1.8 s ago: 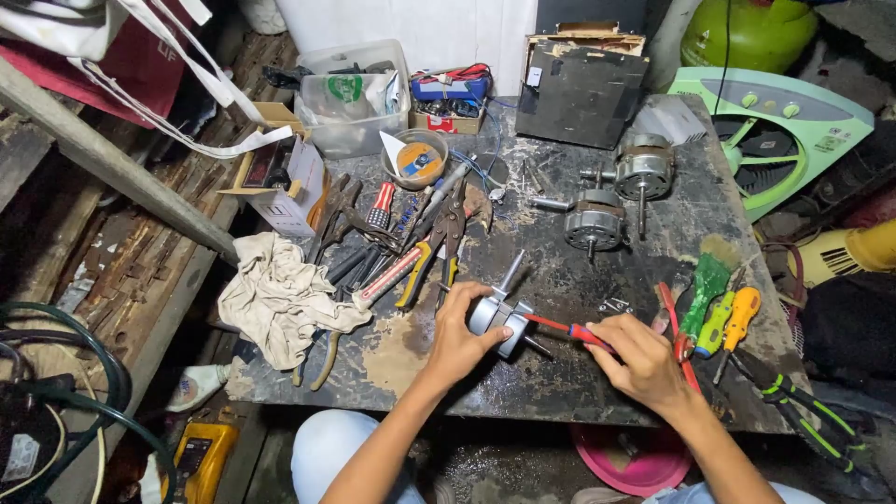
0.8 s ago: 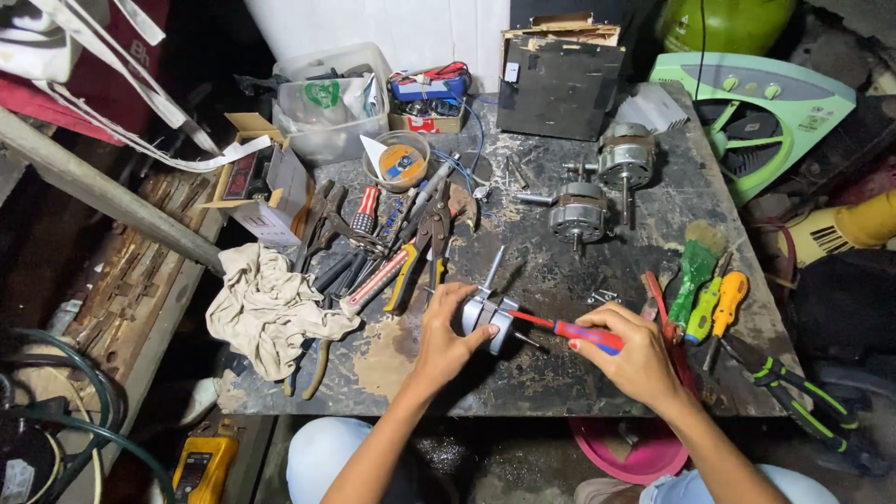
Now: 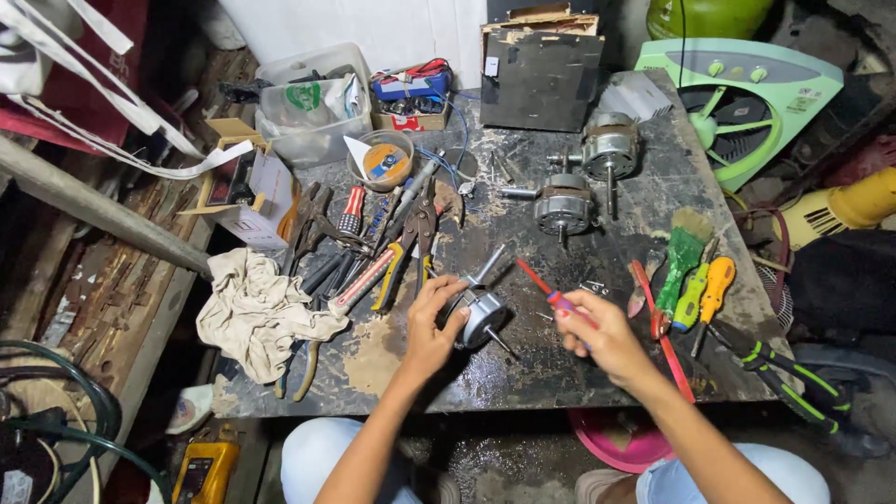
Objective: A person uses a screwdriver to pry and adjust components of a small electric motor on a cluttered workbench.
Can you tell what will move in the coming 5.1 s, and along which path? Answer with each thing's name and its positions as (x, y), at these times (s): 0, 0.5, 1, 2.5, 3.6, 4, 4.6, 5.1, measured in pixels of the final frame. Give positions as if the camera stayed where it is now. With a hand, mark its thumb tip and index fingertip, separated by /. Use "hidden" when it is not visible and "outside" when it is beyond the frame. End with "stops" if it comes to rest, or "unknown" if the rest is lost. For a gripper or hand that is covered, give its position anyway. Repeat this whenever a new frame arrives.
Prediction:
red and blue screwdriver: (556, 298) (529, 306) (544, 331) stops
right hand: (561, 312)/(554, 305) (541, 323)/(529, 296) (561, 348)/(553, 328) (565, 338)/(543, 336) (556, 339)/(552, 327) (554, 334)/(551, 329) (554, 346)/(548, 338) (570, 338)/(547, 318)

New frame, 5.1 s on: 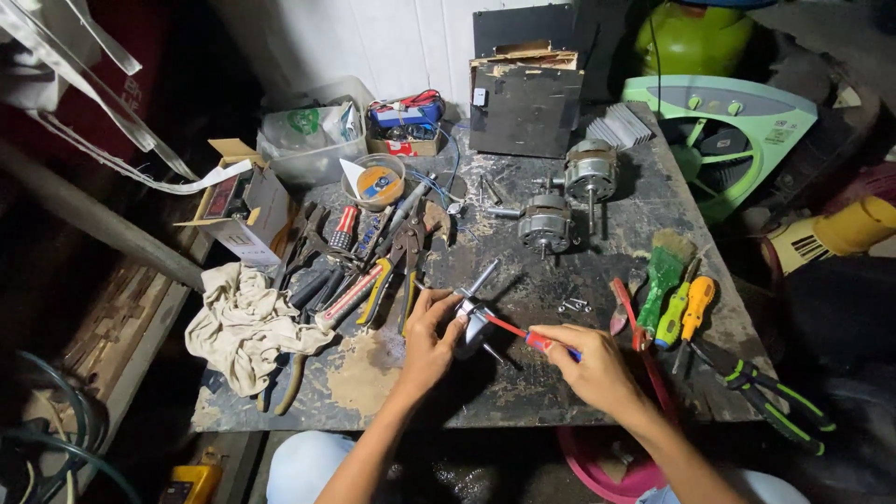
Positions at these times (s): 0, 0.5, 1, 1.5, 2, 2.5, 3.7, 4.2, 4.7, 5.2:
right hand: (556, 350)/(535, 329) (541, 352)/(530, 339) (531, 363)/(535, 348) (527, 376)/(536, 348) (528, 372)/(533, 351) (528, 368)/(535, 349) (532, 353)/(527, 350) (531, 357)/(530, 352) stops

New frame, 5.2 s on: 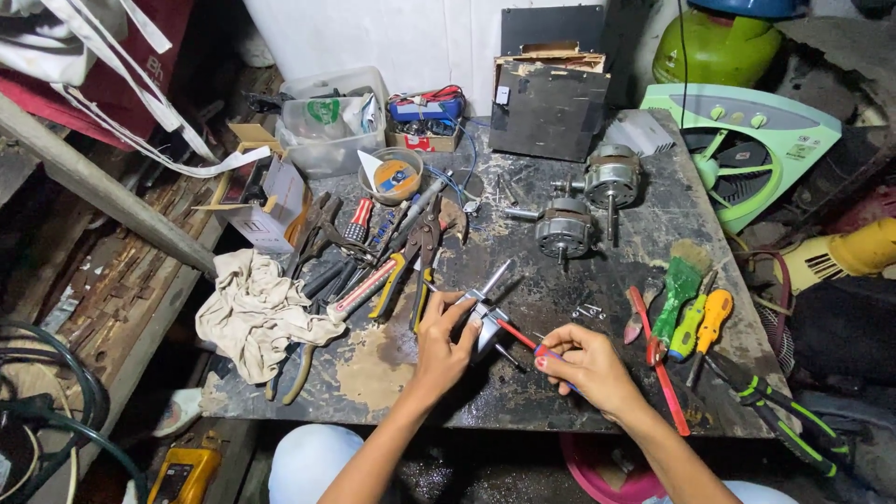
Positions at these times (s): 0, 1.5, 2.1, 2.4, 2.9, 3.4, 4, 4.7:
small silver electric motor: (479, 328) (478, 328) (481, 329) (479, 325) (479, 320) (482, 330) (504, 316) (501, 323)
red and blue screwdriver: (540, 350) (545, 362) (546, 347) (543, 333) (544, 338) (553, 342) (564, 331) (570, 340)
left hand: (475, 322)/(476, 301) (474, 324)/(474, 302) (477, 323)/(477, 304) (474, 319)/(472, 299) (479, 311)/(478, 294) (483, 318)/(483, 300) (518, 317)/(492, 283) (519, 327)/(502, 288)
right hand: (541, 366)/(543, 352) (546, 350)/(534, 344) (550, 358)/(550, 341) (561, 349)/(551, 333) (553, 364)/(557, 338) (559, 361)/(563, 338) (576, 353)/(578, 329) (593, 350)/(588, 337)

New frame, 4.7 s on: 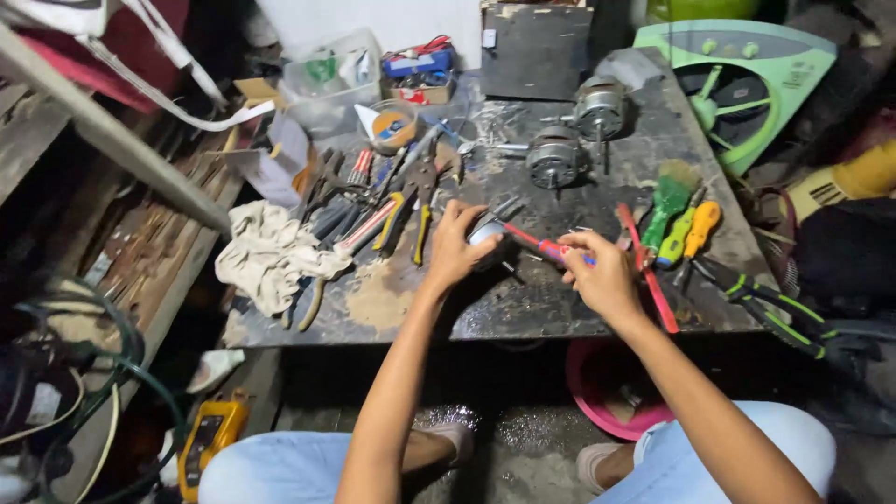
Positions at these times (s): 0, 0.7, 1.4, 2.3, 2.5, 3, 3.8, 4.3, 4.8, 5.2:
small silver electric motor: (486, 241) (481, 241) (478, 242) (477, 240) (476, 239) (474, 237) (483, 242) (500, 242) (511, 234) (485, 243)
red and blue screwdriver: (547, 248) (538, 257) (537, 262) (533, 258) (532, 252) (530, 251) (586, 234) (597, 220) (537, 202) (484, 211)
left hand: (502, 242)/(486, 210) (496, 244)/(482, 214) (494, 245)/(481, 215) (492, 245)/(478, 214) (493, 245)/(477, 214) (491, 242)/(475, 211) (489, 245)/(471, 205) (494, 247)/(472, 208) (496, 255)/(433, 174) (476, 270)/(465, 221)
right hand: (568, 254)/(563, 243) (560, 259)/(552, 262) (550, 264)/(545, 270) (549, 251)/(543, 265) (538, 262)/(542, 253) (544, 252)/(543, 254) (604, 230)/(600, 236) (558, 251)/(579, 230) (516, 259)/(535, 206) (490, 259)/(489, 210)

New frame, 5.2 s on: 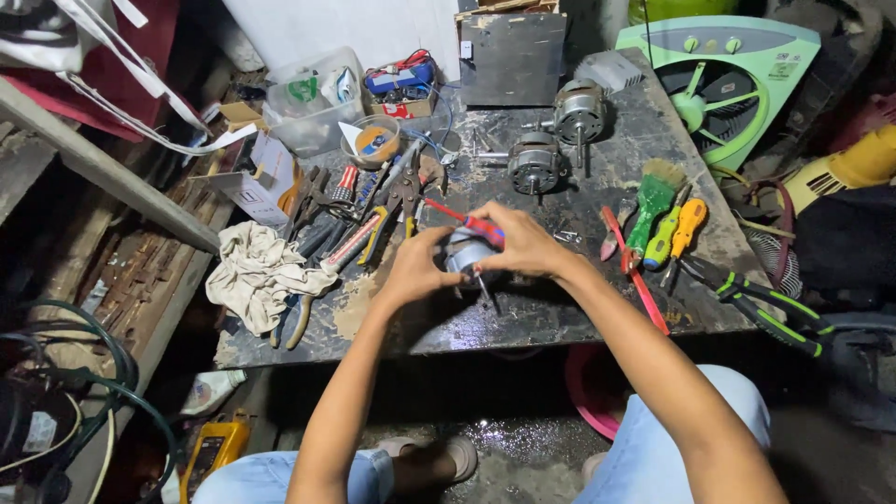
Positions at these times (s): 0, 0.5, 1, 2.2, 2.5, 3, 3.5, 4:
small silver electric motor: (472, 253) (473, 256) (473, 255) (466, 261) (467, 262) (475, 272) (467, 282) (467, 277)
red and blue screwdriver: (469, 221) (531, 252) (521, 250) (502, 240) (501, 241) (501, 262) (496, 273) (493, 259)
left hand: (464, 281)/(452, 232) (471, 288)/(447, 235) (473, 288)/(445, 241) (465, 296)/(440, 250) (471, 292)/(445, 229) (479, 303)/(466, 244) (475, 312)/(461, 254) (472, 311)/(463, 249)
right hand: (477, 269)/(474, 220) (530, 267)/(538, 265) (523, 265)/(534, 264) (495, 256)/(499, 254) (493, 254)/(497, 253) (500, 276)/(501, 272) (488, 284)/(485, 271) (481, 273)/(487, 263)

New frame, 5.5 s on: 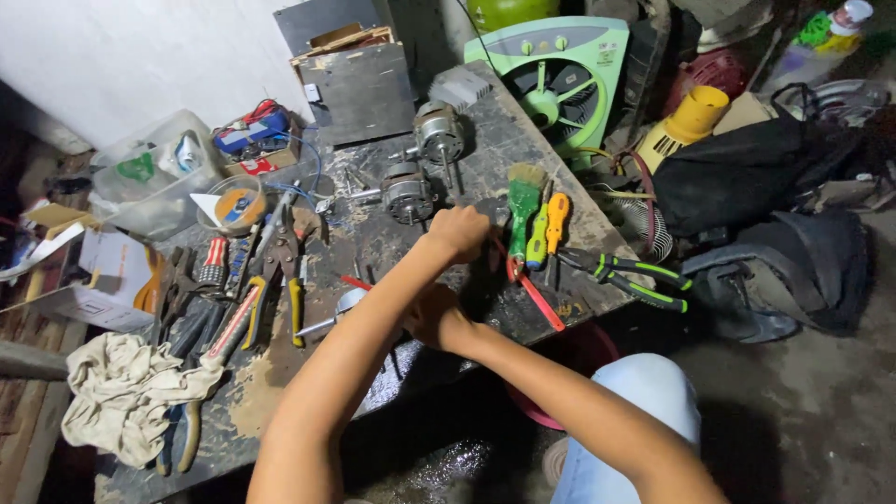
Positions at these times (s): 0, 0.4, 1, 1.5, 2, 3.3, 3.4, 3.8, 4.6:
small silver electric motor: (357, 311) (352, 310) (363, 317) (375, 318) (356, 355) stops
red and blue screwdriver: (358, 283) (354, 286) (386, 290) (398, 283) (370, 325) stops
small metal nut: hidden hidden (266, 242) (342, 285) hidden hidden hidden hidden hidden
left hand: (470, 242)/(472, 239) (468, 244)/(471, 244) (267, 245)/(254, 243) (346, 294)/(342, 289) (339, 338)/(336, 333) (350, 350)/(347, 336) (352, 348)/(348, 336) (339, 339)/(346, 336) (349, 337)/(345, 332)
right hand: (401, 321)/(418, 323) (395, 323)/(411, 313) (385, 313)/(390, 299) (394, 306)/(395, 288) (372, 347)/(364, 331) (368, 345)/(359, 328) (367, 344)/(358, 328) (367, 346)/(360, 328) (368, 343)/(365, 323)

